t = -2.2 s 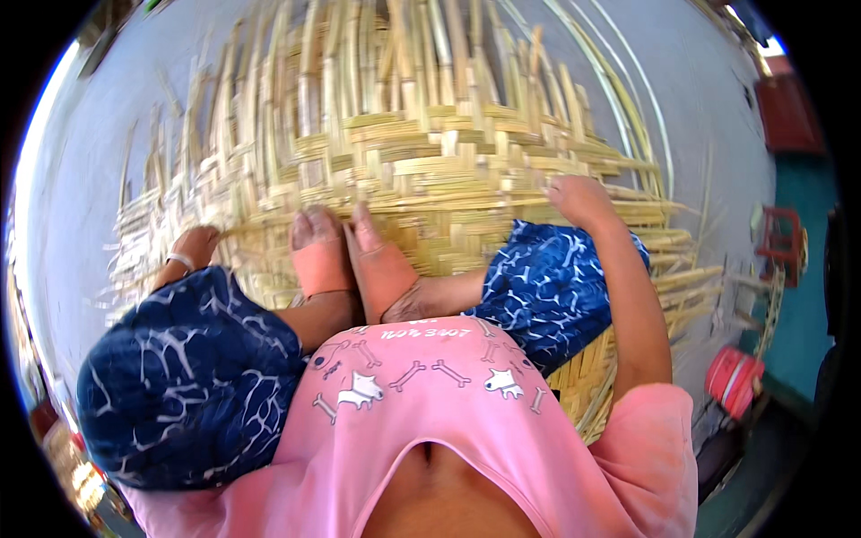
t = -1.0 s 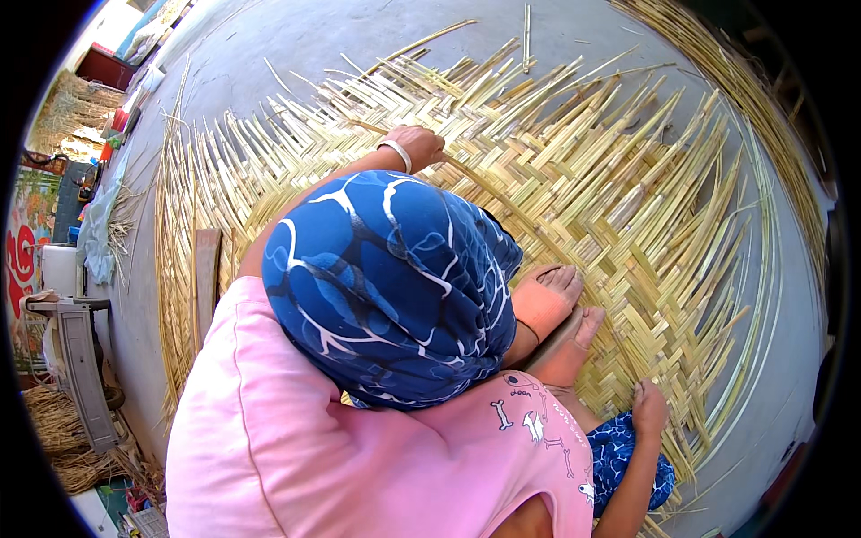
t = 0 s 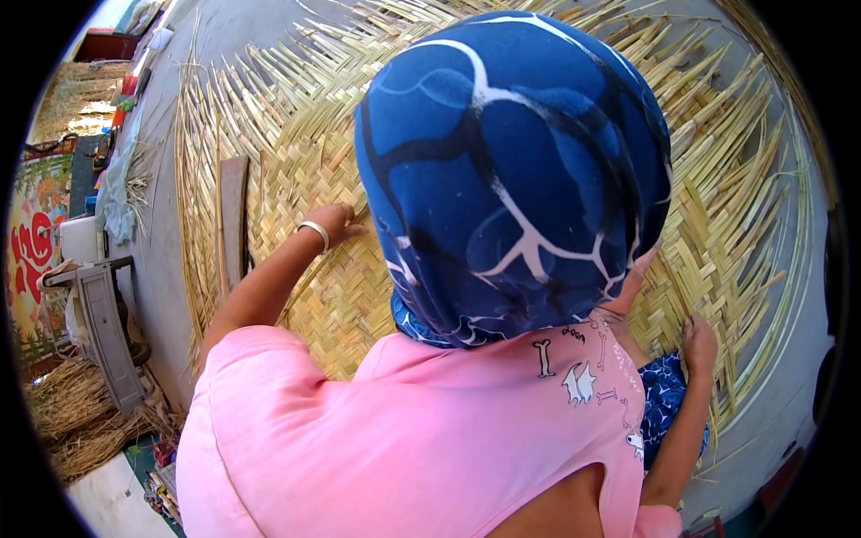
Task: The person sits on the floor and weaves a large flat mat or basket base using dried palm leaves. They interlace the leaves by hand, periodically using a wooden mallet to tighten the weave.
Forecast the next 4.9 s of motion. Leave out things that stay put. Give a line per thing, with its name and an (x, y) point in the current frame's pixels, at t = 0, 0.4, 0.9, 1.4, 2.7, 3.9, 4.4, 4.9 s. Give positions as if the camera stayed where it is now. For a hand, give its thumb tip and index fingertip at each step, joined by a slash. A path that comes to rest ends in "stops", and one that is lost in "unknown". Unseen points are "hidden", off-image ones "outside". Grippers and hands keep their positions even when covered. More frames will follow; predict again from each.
narrow dried leaf strip: (616, 190) (626, 205) (637, 224) stops
long yellow-green leaf strip: hidden hidden hidden (567, 492) outside hidden (802, 313) (756, 242)
left hand: (361, 227)/(349, 217) (334, 217)/(333, 210) (376, 73)/(375, 71) (619, 113)/(610, 111) (651, 147)/(640, 138) (763, 367)/(758, 351) unknown
right hand: (689, 322)/(692, 323) (679, 325)/(683, 323) (718, 391)/(721, 387) (602, 484)/(597, 487) outside unknown

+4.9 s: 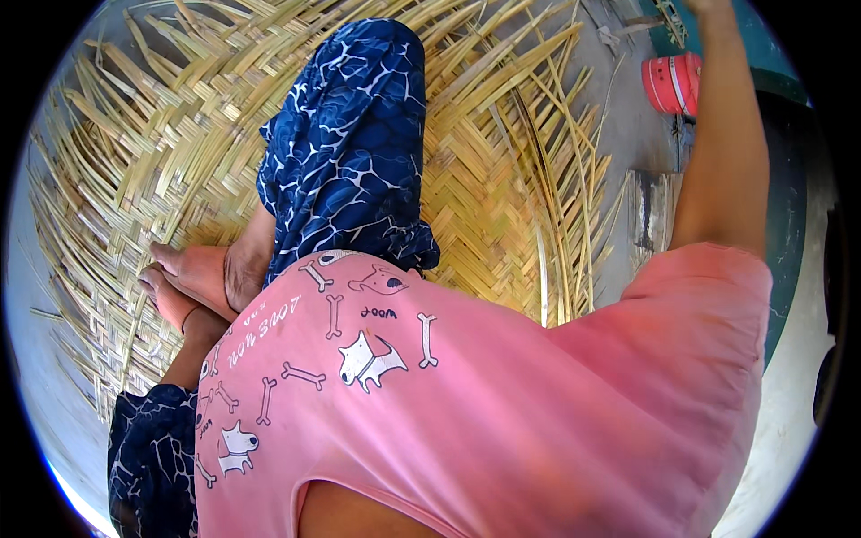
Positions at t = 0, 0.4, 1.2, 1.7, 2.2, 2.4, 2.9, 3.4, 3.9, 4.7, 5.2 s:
long yellow-green leaf strip: (138, 74) (158, 80) (189, 99) (145, 185) (107, 172) (108, 188) (97, 195) (115, 166) (129, 183) (127, 170) (157, 115)
left hand: (64, 342)/(60, 339) (75, 348)/(69, 342) (51, 293)/(41, 259) (93, 318)/(79, 304) (85, 284)/(89, 287) (96, 285)/(79, 270) (79, 267)/(71, 264) (142, 297)/(140, 288) (72, 285)/(77, 270) (65, 336)/(66, 328) (70, 279)/(79, 272)

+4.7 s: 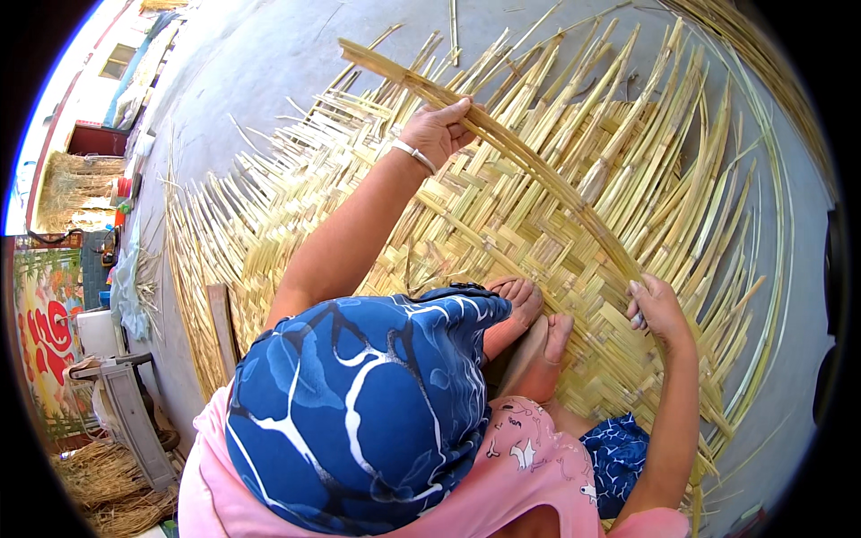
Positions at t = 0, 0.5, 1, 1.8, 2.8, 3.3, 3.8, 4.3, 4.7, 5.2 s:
long yellow-green leaf strip: (646, 293) (672, 290) (674, 274) (648, 228) (624, 216) (638, 242) (629, 230) (621, 225) (616, 231) (615, 230)
left hand: (466, 102)/(473, 103) (532, 125)/(530, 128) (553, 145)/(546, 141) (622, 167)/(605, 168) (610, 132)/(619, 149) (506, 105)/(506, 104) (471, 128)/(478, 133) (454, 121)/(460, 125) (453, 107)/(464, 113) (540, 125)/(522, 111)
right hand: (634, 284)/(630, 287) (666, 277)/(661, 274) (677, 255)/(667, 250) (643, 211)/(634, 206) (613, 206)/(611, 197) (620, 216)/(621, 233) (620, 226)/(634, 237) (610, 212)/(618, 211) (517, 164)/(529, 165) (538, 154)/(545, 153)

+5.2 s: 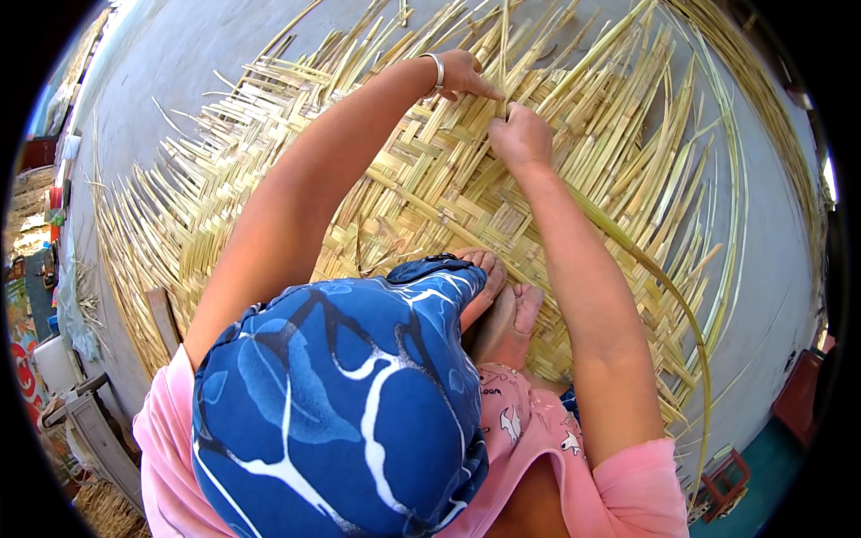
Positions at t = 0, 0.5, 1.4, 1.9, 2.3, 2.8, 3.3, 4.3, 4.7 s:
long yellow-green leaf strip: (579, 199) (569, 194) (567, 193) (569, 191) (565, 189) (571, 191) (574, 196) (567, 193) (547, 176)
left hand: (499, 89)/(476, 74) (490, 93)/(467, 78) (490, 77)/(483, 79) (450, 50)/(465, 73) (472, 65)/(471, 78) (424, 36)/(421, 43) (348, 21)/(353, 14) (382, 68)/(372, 68) (361, 63)/(362, 66)
right hand: (498, 120)/(503, 118) (504, 127)/(511, 130) (503, 122)/(507, 125) (486, 126)/(490, 115) (486, 131)/(491, 119) (485, 131)/(489, 114) (484, 122)/(491, 119) (494, 146)/(486, 127) (476, 117)/(478, 111)

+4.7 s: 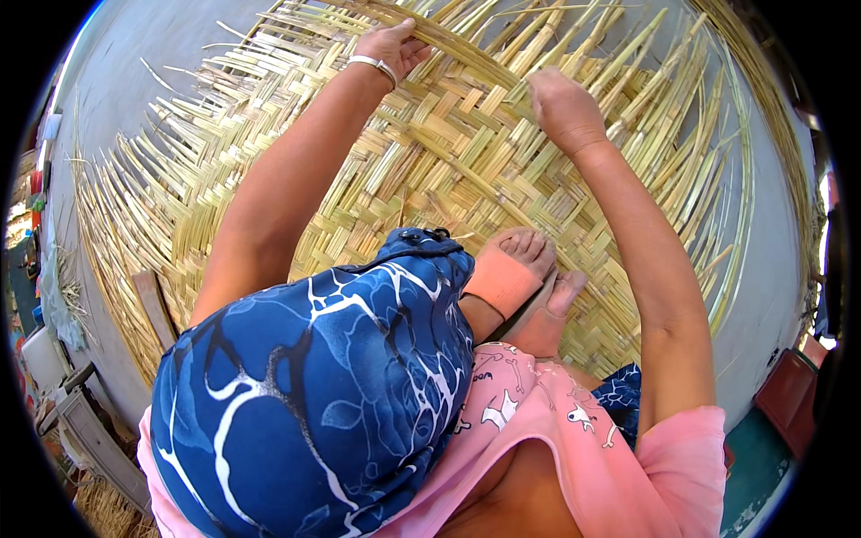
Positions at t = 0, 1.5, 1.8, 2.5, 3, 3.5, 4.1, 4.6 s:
long yellow-green leaf strip: (601, 168) (616, 183) stops
left hand: (411, 21)/(409, 24) (465, 40)/(463, 17) (451, 40)/(439, 34) (497, 36)/(494, 40) (525, 15)/(518, 22) outside/(522, 22) outside (384, 17)/(376, 20)
right hand: (537, 97)/(539, 92) (502, 71)/(509, 69) (501, 70)/(507, 72) (507, 71)/(517, 70) (507, 68)/(519, 74) (503, 72)/(511, 71) (492, 70)/(495, 68) (497, 71)/(491, 67)

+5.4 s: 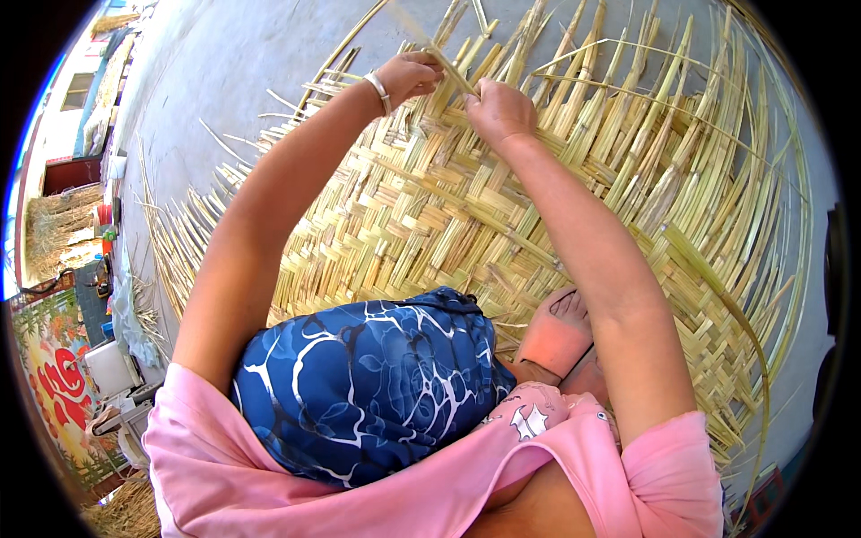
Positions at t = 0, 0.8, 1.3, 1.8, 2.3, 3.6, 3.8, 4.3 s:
left hand: (434, 74)/(445, 70) (458, 92)/(449, 87) (462, 87)/(467, 87) (425, 70)/(426, 64) (425, 92)/(416, 85) (423, 89)/(411, 88) (420, 89)/(414, 79) (439, 133)/(463, 110)
right hand: (471, 99)/(480, 100) (478, 97)/(488, 91) (480, 97)/(491, 89) (477, 105)/(473, 98) (528, 167)/(528, 143) (526, 171)/(531, 142) (519, 172)/(528, 143) (537, 221)/(545, 187)

